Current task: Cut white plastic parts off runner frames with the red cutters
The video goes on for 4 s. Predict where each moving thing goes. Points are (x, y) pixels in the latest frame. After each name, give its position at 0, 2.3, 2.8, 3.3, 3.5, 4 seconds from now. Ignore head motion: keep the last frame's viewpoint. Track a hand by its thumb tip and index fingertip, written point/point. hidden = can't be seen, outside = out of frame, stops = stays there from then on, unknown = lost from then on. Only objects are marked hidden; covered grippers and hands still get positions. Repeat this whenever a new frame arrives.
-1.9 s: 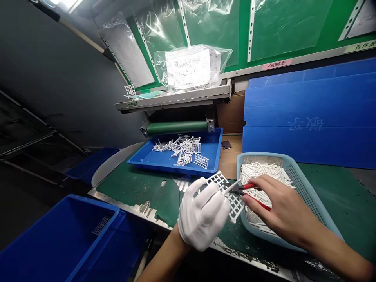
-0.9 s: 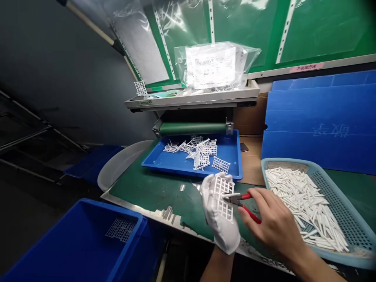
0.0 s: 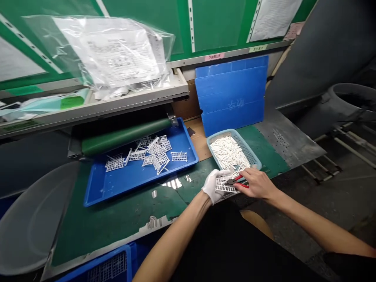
red-handled cutters: (236, 182) hidden (218, 192) (205, 186) (172, 186) (179, 190)
white plastic grid piece: (226, 184) outside outside stops
white plastic grid piece: hidden hidden hidden hidden (153, 177) (165, 186)
left hand: (223, 172)/(229, 172) outside (79, 269)/(84, 265) unknown

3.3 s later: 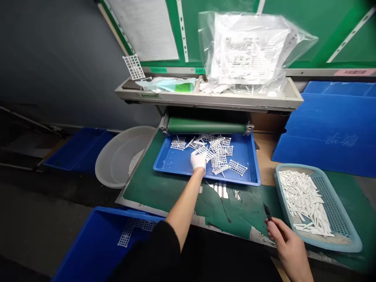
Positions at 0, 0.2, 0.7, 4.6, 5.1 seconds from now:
red-handled cutters: (269, 216) (240, 197) (248, 208) (245, 238) (254, 206)
white plastic grid piece: hidden (226, 177) (239, 196) (135, 241) (135, 229)
right hand: (267, 222)/(266, 221) (243, 205)/(251, 197) (248, 213)/(258, 205) (244, 253)/(254, 254) (252, 213)/(256, 218)

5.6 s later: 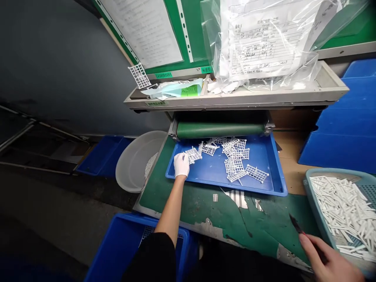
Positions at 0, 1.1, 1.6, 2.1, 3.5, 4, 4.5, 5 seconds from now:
red-handled cutters: (298, 230) (298, 237) (375, 280) outside hidden hidden hidden (266, 261)
white plastic grid piece: (192, 155) (270, 221) (303, 244) (342, 273) (134, 236) (168, 253) (167, 245) hidden
left hand: (185, 154)/(188, 156) (269, 224)/(270, 194) unknown
right hand: (297, 237)/(299, 241) (294, 240)/(309, 221) outside/(375, 248) outside unknown

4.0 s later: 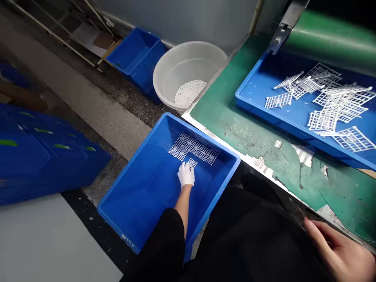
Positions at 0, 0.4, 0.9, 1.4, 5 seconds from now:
red-handled cutters: hidden hidden (343, 203) outside hidden
white plastic grid piece: (278, 100) (278, 100) (278, 100) (306, 103) (198, 164)
left hand: (194, 171)/(192, 164) (190, 167)/(189, 162) (210, 132)/(209, 135) (352, 84)/(336, 94) (197, 170)/(196, 167)

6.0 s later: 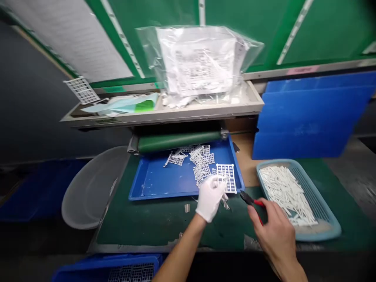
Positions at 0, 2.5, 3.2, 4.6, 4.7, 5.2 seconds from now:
red-handled cutters: (251, 202) (215, 281) outside outside outside outside
white plastic grid piece: (226, 179) outside outside outside outside (165, 280)
left hand: (226, 180)/(225, 178) outside outside outside outside (171, 279)/(163, 277)
right hand: (251, 209)/(258, 203) outside outside outside outside outside

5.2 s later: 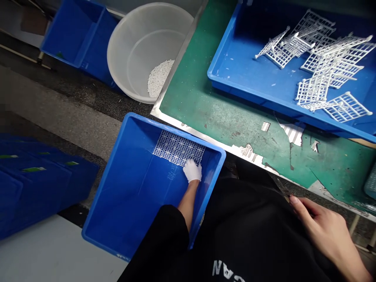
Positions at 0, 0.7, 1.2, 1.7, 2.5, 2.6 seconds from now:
red-handled cutters: (286, 196) (286, 193) (290, 189) (363, 162) outside outside
white plastic grid piece: (313, 91) (313, 91) (313, 91) (313, 91) outside outside
left hand: (199, 164)/(193, 161) (198, 170)/(195, 163) (200, 171)/(201, 167) (290, 101)/(277, 108) outside outside
right hand: (291, 201)/(289, 205) (292, 200)/(288, 204) (296, 195)/(289, 201) outside/(347, 171) outside outside

